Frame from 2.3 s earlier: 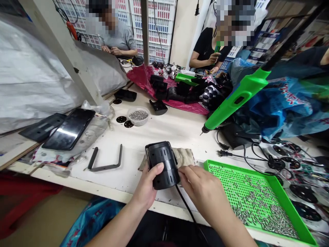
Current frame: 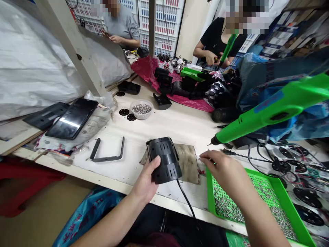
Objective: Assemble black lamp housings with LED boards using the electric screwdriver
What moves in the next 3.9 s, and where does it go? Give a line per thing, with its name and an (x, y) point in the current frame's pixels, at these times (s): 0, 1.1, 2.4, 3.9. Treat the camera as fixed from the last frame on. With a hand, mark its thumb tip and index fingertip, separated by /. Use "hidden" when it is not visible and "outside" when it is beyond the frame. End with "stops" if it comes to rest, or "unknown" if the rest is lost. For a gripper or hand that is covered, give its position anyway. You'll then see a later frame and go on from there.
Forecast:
black lamp housing with LED board and cord: (164, 164) (169, 164) (169, 171) (167, 167)
black housing cover with bracket: (163, 159) (169, 159) (177, 164) (183, 143)
left hand: (161, 157)/(165, 150) (171, 157)/(167, 149) (153, 149)/(173, 146) (156, 144)/(176, 154)
right hand: (203, 158)/(200, 159) (196, 162)/(195, 165) (170, 175)/(188, 147) (183, 150)/(192, 132)

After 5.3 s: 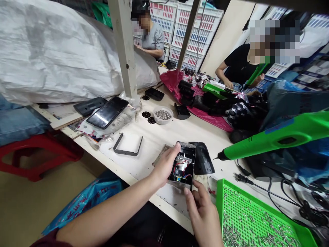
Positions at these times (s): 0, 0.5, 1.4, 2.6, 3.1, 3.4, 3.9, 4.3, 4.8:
left hand: (178, 143)/(186, 150) (169, 161)/(171, 155) (175, 179)/(180, 177) (171, 175)/(179, 175) (171, 173)/(179, 174) (172, 174)/(180, 173) (173, 173)/(180, 174) (173, 175)/(181, 174) (174, 176)/(181, 173)
right hand: (187, 190)/(188, 182) (186, 190)/(185, 185) (193, 185)/(195, 181) (189, 166)/(188, 169) (191, 165)/(190, 170) (191, 163)/(191, 169) (190, 162)/(191, 170) (191, 165)/(191, 168) (196, 201)/(196, 192)

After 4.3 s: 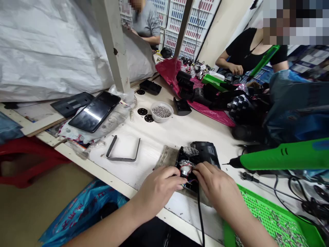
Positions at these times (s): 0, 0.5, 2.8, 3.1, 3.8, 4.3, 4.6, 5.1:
left hand: (178, 183)/(187, 181) (180, 184)/(187, 180) (188, 196)/(193, 187) (182, 190)/(193, 182) (180, 187)/(192, 181) (180, 188)/(190, 180) (177, 188)/(186, 182) (170, 183)/(182, 175)
right hand: (198, 170)/(198, 173) (207, 212)/(204, 199) unknown

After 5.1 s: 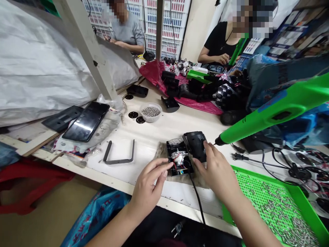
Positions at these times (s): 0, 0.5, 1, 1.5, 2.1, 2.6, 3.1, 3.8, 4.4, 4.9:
black lamp housing with LED board and cord: (179, 157) (179, 157) (174, 162) (182, 171) (183, 170) (181, 168) (181, 166) (180, 157) (181, 159) (181, 160)
black housing cover with bracket: (196, 146) (208, 145) (183, 154) (186, 164) (184, 164) (181, 163) (181, 160) (180, 152) (181, 153) (181, 155)
left hand: (165, 173)/(175, 164) (160, 163)/(161, 148) (162, 160)/(163, 147) (181, 161)/(174, 149) (187, 159)/(178, 146) (186, 156)/(180, 148) (190, 154)/(180, 147) (208, 165)/(178, 142) (187, 155)/(186, 154) (186, 156)/(187, 154)
right hand: (196, 157)/(205, 142) (202, 157)/(216, 138) (173, 166)/(194, 144) (180, 180)/(196, 156) (179, 180)/(195, 156) (176, 181)/(194, 156) (179, 178)/(196, 155) (185, 180)/(208, 153) (197, 181)/(209, 163) (205, 177)/(202, 183)

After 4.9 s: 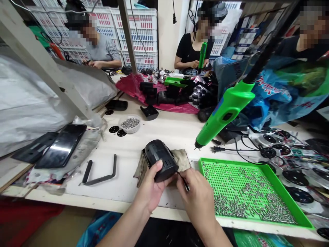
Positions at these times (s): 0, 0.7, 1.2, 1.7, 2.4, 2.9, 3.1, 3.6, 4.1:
black lamp housing with LED board and cord: (161, 165) (177, 180) (178, 179) (162, 180) (164, 184) (163, 185) (166, 184) (164, 184) (163, 177)
black housing cover with bracket: (160, 159) (174, 181) (175, 179) (161, 176) (164, 179) (163, 181) (166, 180) (164, 179) (163, 172)
green electric screwdriver: (225, 113) (225, 113) (225, 113) (225, 113) (241, 165) (214, 166) (205, 181) (178, 163) hidden
left hand: (161, 160)/(165, 158) (185, 206)/(176, 163) (184, 193)/(175, 160) (163, 175)/(163, 165) (165, 178)/(161, 164) (168, 182)/(163, 165) (172, 185)/(165, 163) (171, 184)/(165, 165) (169, 179)/(163, 162)
right hand: (181, 176)/(179, 182) (188, 163)/(181, 153) (190, 161)/(180, 159) unknown

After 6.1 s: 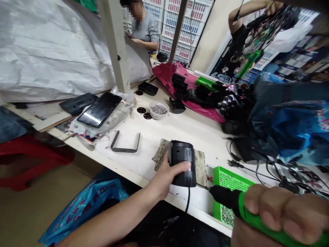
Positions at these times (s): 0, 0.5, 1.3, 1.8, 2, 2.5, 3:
black lamp housing with LED board and cord: (182, 167) (180, 171) (190, 182) (187, 185) (187, 181) (180, 185) (182, 184)
black housing cover with bracket: (182, 163) (181, 167) (190, 178) (188, 181) (188, 178) (180, 181) (182, 181)
green electric screwdriver: (272, 221) (300, 211) outside outside outside (327, 188) (303, 155)
left hand: (191, 165)/(182, 152) (191, 166)/(177, 151) (202, 178)/(184, 154) (200, 182)/(181, 156) (195, 178)/(181, 156) (173, 177)/(188, 175) (174, 179)/(185, 167)
right hand: (307, 221)/(282, 226) (315, 241)/(268, 183) outside/(316, 172) unknown

